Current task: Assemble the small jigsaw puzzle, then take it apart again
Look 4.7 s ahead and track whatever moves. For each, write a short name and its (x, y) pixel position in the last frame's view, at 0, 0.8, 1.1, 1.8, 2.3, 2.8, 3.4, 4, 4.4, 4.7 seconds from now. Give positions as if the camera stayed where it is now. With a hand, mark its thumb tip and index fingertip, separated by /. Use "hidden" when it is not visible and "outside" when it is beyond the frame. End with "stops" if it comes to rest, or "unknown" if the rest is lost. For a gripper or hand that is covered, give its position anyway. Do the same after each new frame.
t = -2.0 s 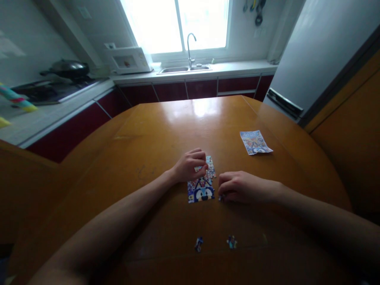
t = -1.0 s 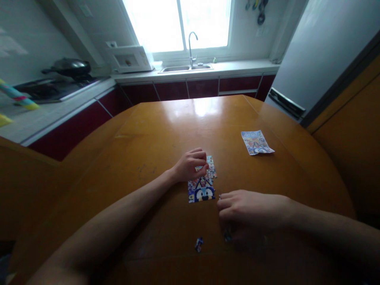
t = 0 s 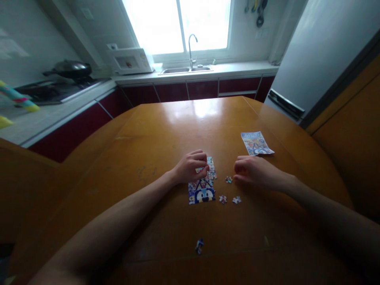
green multicolored puzzle piece: (229, 180) (217, 181) stops
pale blue puzzle piece: (236, 200) (236, 200) (236, 200) (236, 200) (236, 200) (236, 200) (236, 200) (236, 200) (235, 199) (232, 193)
left hand: (208, 168)/(204, 174) (208, 177)/(207, 182) (208, 178)/(210, 182) (208, 178)/(212, 183) (209, 180)/(212, 184) (208, 179)/(214, 184) (209, 175)/(212, 181) stops
right hand: (235, 177)/(238, 177) (220, 181)/(220, 180) (219, 182)/(218, 182) (219, 182)/(218, 182) (223, 182)/(217, 185) (221, 180)/(216, 183) (224, 179)/(218, 184) (240, 191)/(239, 194) (242, 200)/(242, 199) (240, 195)/(240, 195)

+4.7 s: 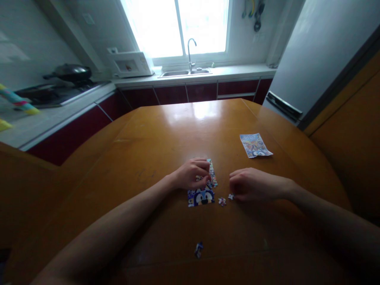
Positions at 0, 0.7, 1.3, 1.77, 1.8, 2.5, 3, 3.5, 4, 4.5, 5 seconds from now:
pale blue puzzle piece: (231, 196) (216, 190) stops
left hand: (208, 179)/(209, 184) (208, 183)/(206, 188) (208, 186)/(212, 192) (209, 186)/(212, 192) (209, 186)/(212, 192) (209, 187)/(211, 192) (210, 189)/(211, 194) (210, 189)/(213, 194) (213, 187)/(215, 192) stops
right hand: (239, 198)/(239, 198) (219, 190)/(219, 188) (220, 189)/(219, 189) (226, 189)/(219, 194) (226, 189)/(219, 194) (225, 188)/(220, 193) (226, 188)/(220, 194) (225, 188)/(219, 193) (226, 206)/(227, 202) stops

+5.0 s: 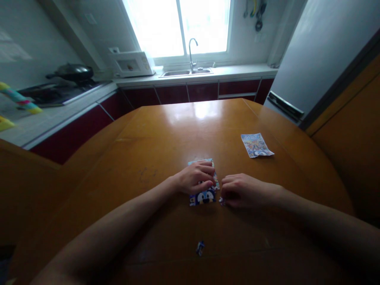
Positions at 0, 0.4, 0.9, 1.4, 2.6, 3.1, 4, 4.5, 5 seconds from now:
pink and white puzzle piece: (221, 200) (218, 193) stops
dark blue puzzle piece: (200, 248) (200, 248) (200, 248) (200, 248) (200, 248) (200, 248) hidden hidden (223, 213)
left hand: (213, 186)/(215, 190) (209, 184)/(214, 192) (209, 185)/(216, 193) (210, 187)/(215, 195) (214, 193)/(207, 198) (214, 190)/(206, 196) (218, 188)/(216, 195) stops
right hand: (228, 203)/(226, 203) (223, 193)/(223, 194) (224, 194)/(223, 194) (226, 194)/(222, 197) (230, 192)/(219, 196) (230, 191)/(220, 197) (215, 254)/(219, 240) (229, 225)/(232, 228) (228, 217)/(228, 217)

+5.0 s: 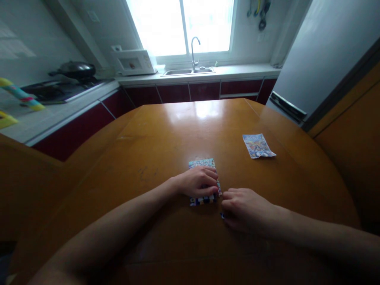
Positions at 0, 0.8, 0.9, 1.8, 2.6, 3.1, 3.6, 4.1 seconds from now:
dark blue puzzle piece: (223, 215) (224, 206) (222, 200) (218, 200) stops
left hand: (218, 191)/(215, 196) (216, 190)/(208, 194) (216, 191)/(207, 194) (215, 195)/(212, 201) (216, 199)/(212, 204) (215, 199)/(210, 204) (214, 198)/(204, 202) (216, 197)/(206, 202)
right hand: (228, 220)/(227, 219) (229, 205)/(231, 207) (228, 202)/(229, 204) (223, 200)/(224, 202) (227, 200)/(226, 210) (225, 199)/(222, 206) (226, 200)/(224, 208) (225, 198)/(225, 208)

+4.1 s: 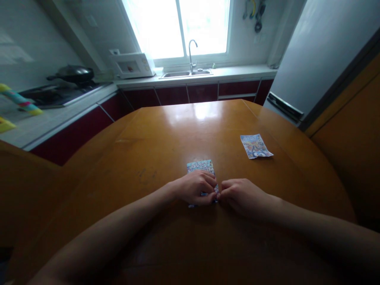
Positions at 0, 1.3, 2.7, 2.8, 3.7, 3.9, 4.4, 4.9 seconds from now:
small cartoon jigsaw puzzle: (202, 184) (202, 184) (274, 159) (275, 158) (269, 159) stops
printed picture sheet: (256, 147) (256, 147) (288, 149) (289, 149) (296, 153) stops
left hand: (215, 197)/(205, 202) (202, 162)/(205, 151) (282, 169)/(277, 153) (284, 167)/(278, 151) (194, 161)/(191, 148) (199, 170)/(196, 155) (203, 170)/(202, 156) (202, 170)/(202, 156)
right hand: (224, 198)/(224, 208) (245, 154)/(238, 154) (290, 158)/(281, 150) (290, 158)/(282, 149) (223, 158)/(218, 149) (208, 163)/(206, 152) (205, 168)/(204, 155) (205, 168)/(204, 155)

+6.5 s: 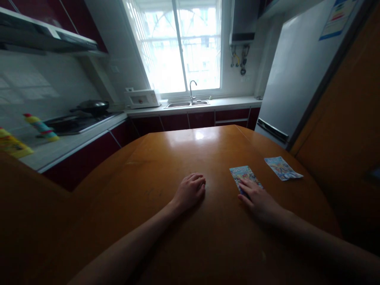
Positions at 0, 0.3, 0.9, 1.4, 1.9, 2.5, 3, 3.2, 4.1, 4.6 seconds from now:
small cartoon jigsaw puzzle: (246, 180) (200, 197) (201, 202) (192, 205) (190, 206) (196, 204) stops
printed picture sheet: (283, 169) (283, 169) (262, 172) (227, 179) stops
left hand: (203, 184)/(207, 183) (195, 183)/(194, 177) (202, 208)/(199, 184) (191, 208)/(194, 184) (188, 190)/(188, 187) (193, 179)/(195, 179) (192, 174)/(194, 170) (192, 173)/(194, 172) (195, 176)/(196, 176) (196, 176)/(196, 173)
right hand: (239, 196)/(237, 185) (192, 221)/(189, 203) (254, 183)/(255, 176) (196, 191)/(192, 182) (197, 186)/(195, 185) (195, 180)/(192, 181) (197, 178)/(195, 178) (197, 177)/(196, 178) (196, 177)/(196, 174) (197, 176)/(199, 176)

